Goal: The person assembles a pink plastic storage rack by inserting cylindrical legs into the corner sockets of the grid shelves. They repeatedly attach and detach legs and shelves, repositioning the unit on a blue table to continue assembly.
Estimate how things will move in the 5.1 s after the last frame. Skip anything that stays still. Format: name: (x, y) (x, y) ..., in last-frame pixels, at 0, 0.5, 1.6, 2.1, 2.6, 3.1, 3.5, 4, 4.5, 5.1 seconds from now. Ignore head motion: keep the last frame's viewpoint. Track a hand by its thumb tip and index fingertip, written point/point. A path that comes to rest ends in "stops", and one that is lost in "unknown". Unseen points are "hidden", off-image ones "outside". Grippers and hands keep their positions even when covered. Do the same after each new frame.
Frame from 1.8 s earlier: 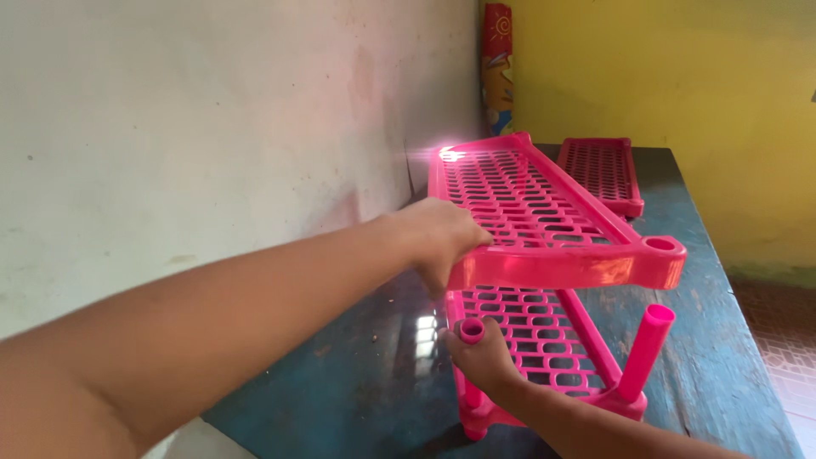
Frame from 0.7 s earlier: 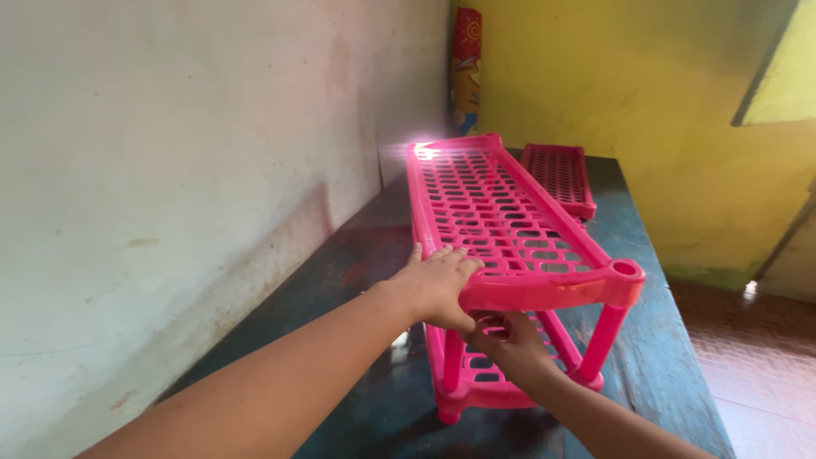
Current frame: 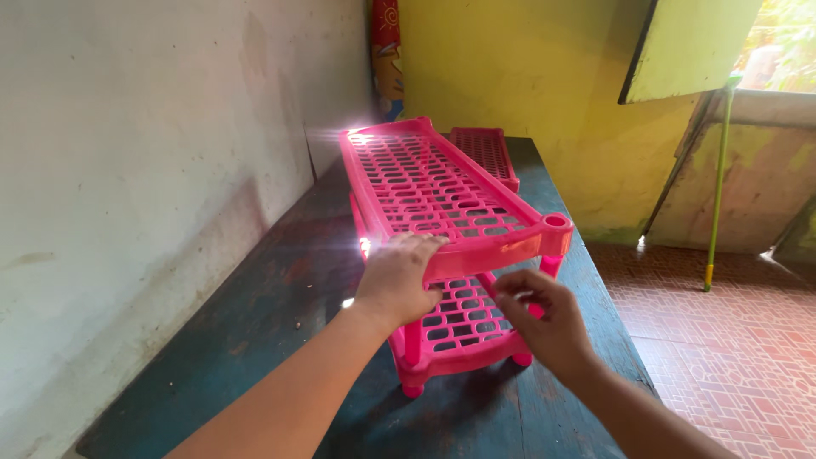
pink grid shelf: (431, 189) (470, 191) (533, 200) (567, 194) (578, 164) (565, 163) (519, 154) (495, 158) (472, 156) (485, 145)
pink rack base with upright legs: (453, 306) (453, 306) (473, 303) (488, 298) (496, 261) (497, 260) (470, 249) (454, 252) (433, 257) (445, 255)
pink cylindrical leg: hidden hidden hidden (609, 198) (606, 138) (588, 132) (548, 117) (513, 127) (481, 132) (428, 169)
left hand: (440, 297)/(442, 240) (446, 290)/(445, 249) (560, 363)/(541, 298) (616, 301)/(602, 241) (600, 219)/(587, 192) (590, 201)/(581, 175) (558, 184)/(547, 161) (522, 168)/(509, 147) (488, 170)/(475, 145) (496, 163)/(487, 142)
right hand: (501, 299)/(496, 288) (564, 246)/(562, 211) (580, 275)/(568, 232) (628, 246)/(612, 215) (643, 209)/(627, 179) (605, 189)/(590, 161) (550, 164)/(539, 139) (505, 152)/(494, 128) (450, 156)/(437, 134) (426, 153)/(421, 147)

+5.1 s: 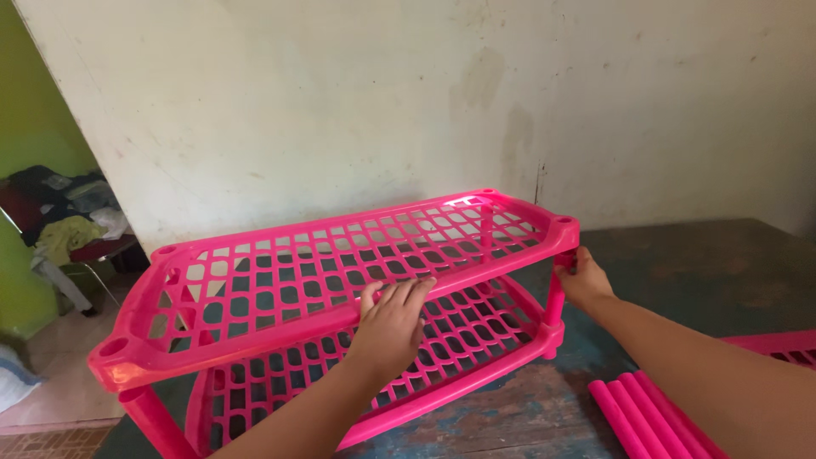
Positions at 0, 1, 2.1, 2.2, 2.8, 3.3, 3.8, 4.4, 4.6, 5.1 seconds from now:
pink grid shelf: (351, 265) (352, 280) (366, 255) (367, 253) (371, 237) (379, 233) (383, 243) (401, 244) (403, 243) (389, 242)
pink rack base with upright legs: (376, 363) (378, 369) (360, 345) (359, 346) (371, 341) (405, 311) stops
pink cylindrical leg: (556, 293) (565, 325) (522, 374) (522, 371) (510, 351) stops
left hand: (415, 318)/(429, 280) (379, 326)/(411, 298) (414, 324)/(426, 296) (433, 321)/(449, 292) (523, 259)/(531, 247) (534, 230)/(533, 209) (535, 224)/(521, 218) (540, 228)/(525, 226) (540, 227)/(526, 225) (546, 210)/(520, 222)
right hand: (556, 268)/(568, 258) (554, 283)/(552, 279) (501, 342)/(505, 327) (507, 347)/(505, 323) (535, 323)/(513, 301) (512, 271)/(514, 250) (500, 242)/(494, 235) (500, 245)/(500, 241) (501, 244)/(503, 243) (500, 241)/(498, 231)

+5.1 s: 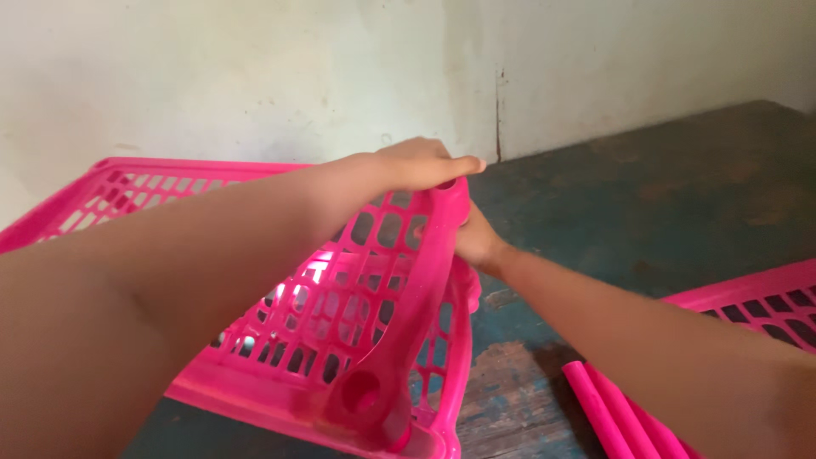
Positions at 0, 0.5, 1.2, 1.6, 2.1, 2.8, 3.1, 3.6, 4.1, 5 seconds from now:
pink grid shelf: (242, 268) (239, 266) (232, 263) (238, 268) (238, 270) (240, 272) (239, 270) (244, 271) (296, 218) (289, 240)
left hand: (479, 171)/(450, 191) (468, 169)/(447, 186) (464, 154)/(442, 178) (464, 160)/(439, 180) (463, 158)/(440, 179) (467, 166)/(447, 183) (466, 167)/(447, 185) (469, 156)/(449, 177) (489, 62)/(471, 91) (455, 65)/(436, 109)
right hand: (422, 226)/(419, 210) (422, 221)/(421, 216) (428, 222)/(417, 201) (417, 220)/(418, 213) (419, 219)/(421, 218) (421, 223)/(419, 208) (427, 221)/(428, 221) (435, 226)/(422, 204) (453, 223)/(452, 221) (473, 184)/(435, 193)

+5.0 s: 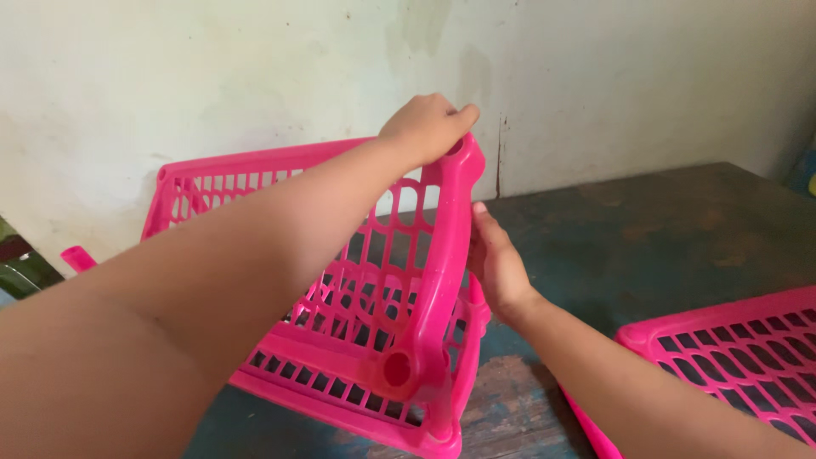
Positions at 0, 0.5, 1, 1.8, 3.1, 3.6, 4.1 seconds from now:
pink grid shelf: (312, 242) (288, 256) (285, 245) (291, 207) (221, 349) (283, 456) outside
left hand: (472, 112)/(451, 144) (463, 116)/(449, 152) (461, 126)/(456, 101) (194, 227)/(132, 186) (193, 366)/(212, 338) (305, 402)/(312, 373) outside/(714, 405)
right hand: (479, 208)/(444, 214) (417, 213)/(418, 206) (436, 189)/(428, 174) (578, 192)/(555, 189) outside/(782, 439) outside outside

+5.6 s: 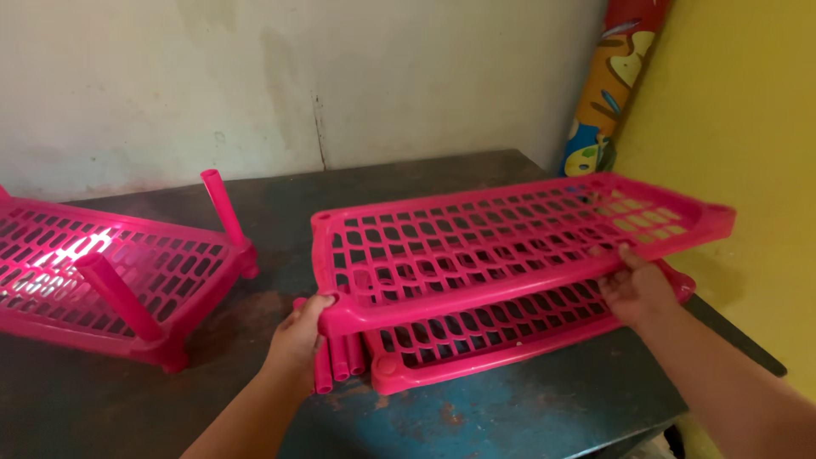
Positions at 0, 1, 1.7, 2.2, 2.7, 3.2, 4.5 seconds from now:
pink grid shelf: (510, 242) (506, 287) (500, 283) stops
pink rack base with upright legs: (89, 274) (89, 274) (89, 274) (89, 274) (89, 274) (65, 267) (12, 289)
pink cylindrical leg: (121, 297) (121, 297) (121, 297) (121, 297) (121, 297) (121, 297) (189, 306)
left hand: (325, 298)/(332, 295) (352, 339)/(347, 328) (304, 288)/(310, 270) (203, 298)/(212, 277) (77, 303)/(63, 287) (71, 265)/(77, 257) (59, 341)/(87, 323)
right hand: (623, 247)/(617, 242) (575, 285)/(570, 289) (512, 233)/(505, 233) (407, 191)/(407, 182) (307, 212)/(302, 207) (196, 221)/(190, 223) (104, 269)/(108, 270)

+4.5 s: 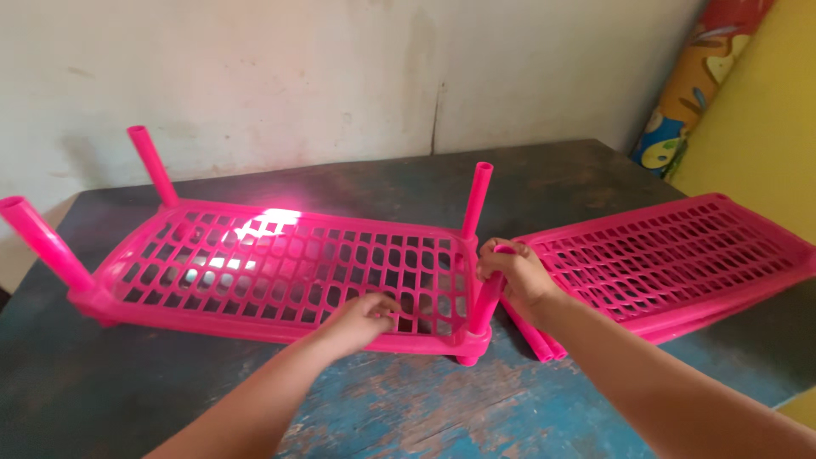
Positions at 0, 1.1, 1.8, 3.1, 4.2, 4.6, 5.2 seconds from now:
pink rack base with upright legs: (287, 274) (331, 263) stops
left hand: (395, 324)/(397, 307) (445, 342)/(426, 297) (443, 341)/(424, 298) (473, 354)/(461, 313) stops
right hand: (480, 259)/(487, 260) (480, 269)/(483, 273) (469, 290)/(487, 290) (480, 265)/(483, 275) (473, 289)/(483, 295) (467, 305)/(492, 287) (470, 301)/(480, 304)

